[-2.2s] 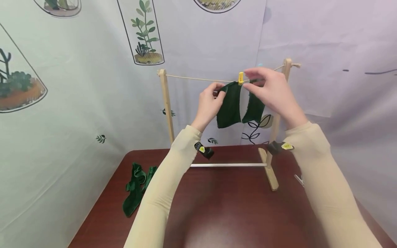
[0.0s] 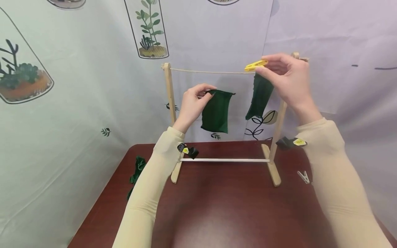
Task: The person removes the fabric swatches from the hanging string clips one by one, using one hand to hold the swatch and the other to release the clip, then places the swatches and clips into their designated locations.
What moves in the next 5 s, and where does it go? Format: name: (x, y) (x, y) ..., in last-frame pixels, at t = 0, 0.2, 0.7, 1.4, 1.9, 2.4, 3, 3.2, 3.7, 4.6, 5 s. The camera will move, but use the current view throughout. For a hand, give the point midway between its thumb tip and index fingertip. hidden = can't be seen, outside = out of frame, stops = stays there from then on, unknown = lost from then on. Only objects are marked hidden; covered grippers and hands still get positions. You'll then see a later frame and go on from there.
dark green fabric swatch: (216, 112) (205, 119) (191, 129) (171, 145) (166, 162) (158, 182) (157, 198) (157, 200) (157, 204) stops
yellow clothespin: (256, 66) (260, 72) (276, 84) (299, 104) (314, 121) (316, 141) (302, 162) (298, 165) (294, 172) (288, 170) (287, 171)
left hand: (211, 90) (206, 96) (187, 108) (161, 124) (155, 139) (151, 159) (155, 177) (159, 181) (165, 190) (159, 191) (159, 191)
right hand: (258, 63) (263, 68) (277, 77) (297, 97) (312, 115) (313, 136) (296, 156) (293, 160) (289, 168) (285, 171) (285, 172)

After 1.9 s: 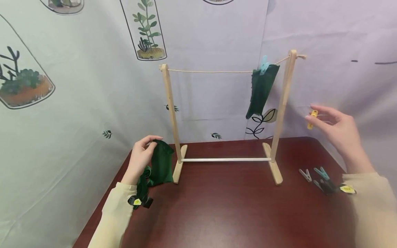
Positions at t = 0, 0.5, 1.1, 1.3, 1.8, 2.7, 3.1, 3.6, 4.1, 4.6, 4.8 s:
dark green fabric swatch: (161, 163) (156, 180) (152, 199) (150, 202) (150, 207) (150, 204) (148, 203) (132, 207) stops
yellow clothespin: (312, 119) (315, 139) (301, 160) (298, 164) (294, 170) (289, 168) (288, 170) (290, 172) stops
left hand: (155, 140) (151, 160) (156, 177) (160, 181) (166, 190) (160, 191) (161, 191) (159, 185) (158, 169) (182, 154) (190, 145)
right hand: (311, 112) (313, 134) (297, 154) (294, 158) (290, 166) (286, 169) (286, 170) (288, 168) (294, 155) (291, 141) (290, 136)

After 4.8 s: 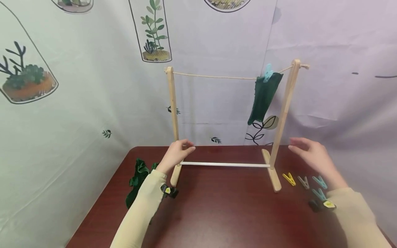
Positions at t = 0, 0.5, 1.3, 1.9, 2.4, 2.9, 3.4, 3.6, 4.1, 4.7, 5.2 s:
dark green fabric swatch: (264, 99) (264, 99) (264, 99) (264, 99) (266, 102) (263, 105) (259, 105) (258, 104) (255, 104) stops
light blue clothespin: (268, 73) (268, 73) (268, 73) (268, 73) (268, 73) (266, 75) (265, 77) (264, 78) stops
left hand: (192, 148) (212, 123) (244, 104) (258, 96) (259, 99) (255, 102) (251, 102) (250, 102) (248, 99) (246, 97) (245, 97)
right hand: (290, 143) (294, 122) (291, 78) (277, 67) (272, 66) (264, 65) (263, 65) (261, 66) (263, 66) (263, 69) (264, 70)

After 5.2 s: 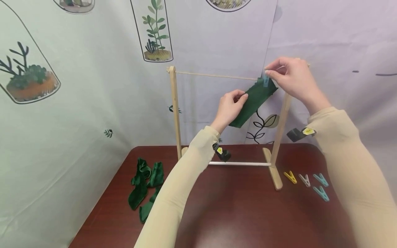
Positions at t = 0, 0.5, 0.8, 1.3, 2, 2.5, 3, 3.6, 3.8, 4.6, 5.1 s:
dark green fabric swatch: (253, 102) (254, 102) (242, 113) (237, 120) (226, 131) (206, 139) (186, 149) (171, 164) (171, 172) (173, 194) (174, 207)
light blue clothespin: (265, 79) (267, 78) (269, 74) (271, 68) (277, 62) (283, 71) (284, 85) (287, 99) (289, 105) (300, 137) (301, 156)
left hand: (246, 95) (247, 97) (244, 98) (237, 103) (231, 119) (210, 127) (191, 138) (180, 148) (178, 155) (177, 179) (178, 192)
right hand: (265, 68) (267, 66) (269, 62) (271, 56) (278, 51) (286, 61) (286, 73) (290, 87) (291, 94) (300, 128) (300, 148)

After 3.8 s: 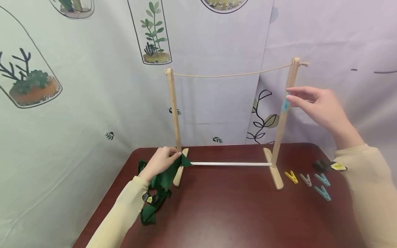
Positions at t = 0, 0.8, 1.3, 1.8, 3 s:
dark green fabric swatch: (170, 173) (172, 195) (174, 207) (175, 211) (176, 213)
light blue clothespin: (286, 105) (298, 137) (299, 156) (296, 175) (295, 197)
left hand: (178, 156) (176, 180) (178, 193) (181, 200) (183, 204)
right hand: (288, 94) (298, 128) (299, 148) (293, 167) (287, 190)

